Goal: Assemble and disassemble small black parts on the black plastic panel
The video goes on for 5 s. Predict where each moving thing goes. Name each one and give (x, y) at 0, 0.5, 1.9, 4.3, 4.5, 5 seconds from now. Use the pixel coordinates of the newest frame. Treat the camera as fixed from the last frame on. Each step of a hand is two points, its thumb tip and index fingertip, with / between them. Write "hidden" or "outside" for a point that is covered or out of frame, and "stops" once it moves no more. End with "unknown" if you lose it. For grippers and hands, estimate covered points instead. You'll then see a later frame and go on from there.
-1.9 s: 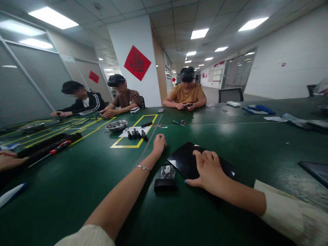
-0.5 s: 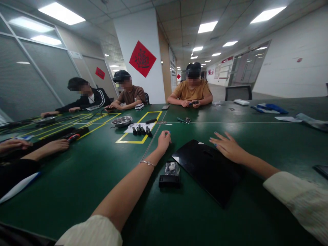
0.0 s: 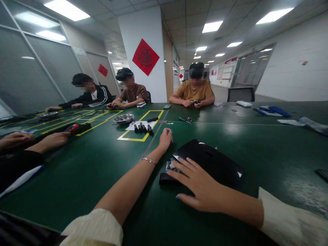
glossy black plastic panel: (209, 164) (209, 164) (209, 164) (209, 152) (207, 152) (203, 153)
small black hinge bracket with plastic wrap: (169, 176) (171, 175) (207, 146) hidden hidden hidden
left hand: (171, 131)/(170, 132) (171, 131)/(170, 132) (169, 130)/(171, 133) (192, 148)/(191, 152) stops
right hand: (180, 197)/(169, 173) (178, 183)/(166, 169) (214, 136)/(217, 136) unknown

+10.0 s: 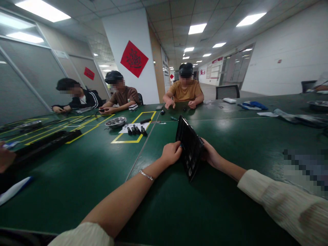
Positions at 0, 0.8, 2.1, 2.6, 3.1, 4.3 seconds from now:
glossy black plastic panel: (190, 148) (190, 147) (186, 149) (184, 151) (183, 149) (173, 159)
small black hinge bracket with plastic wrap: hidden hidden (198, 142) (197, 142) (197, 143) (180, 144)
right hand: (199, 143)/(195, 140) (202, 138)/(196, 144) (195, 145)/(199, 130) (194, 147)/(199, 130) (194, 147)/(198, 130) (176, 151)/(177, 133)

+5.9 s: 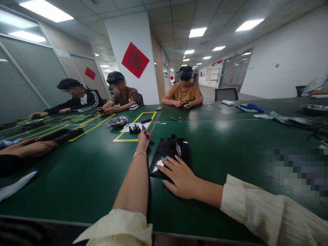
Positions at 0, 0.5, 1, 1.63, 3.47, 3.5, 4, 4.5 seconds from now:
glossy black plastic panel: (171, 158) (171, 158) (174, 157) (189, 147) (267, 133) (268, 133) (269, 133) hidden
small black hinge bracket with plastic wrap: (174, 143) (174, 143) (176, 142) (189, 136) (271, 125) (272, 125) (273, 125) hidden
right hand: (163, 183)/(157, 168) (154, 183)/(156, 165) (152, 176)/(152, 164) (169, 157)/(171, 148) (250, 133)/(252, 131) (251, 134)/(252, 132) (254, 133)/(257, 134) unknown

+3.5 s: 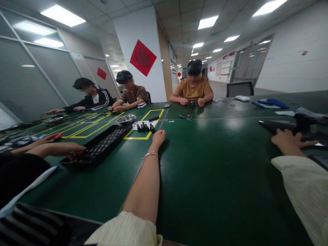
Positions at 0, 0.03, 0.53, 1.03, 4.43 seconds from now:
right hand: (274, 133)/(275, 130) (274, 133)/(276, 131) (279, 133)/(282, 133) unknown

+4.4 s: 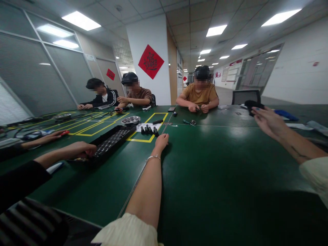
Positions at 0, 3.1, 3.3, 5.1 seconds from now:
glossy black plastic panel: hidden hidden (243, 133) (212, 179)

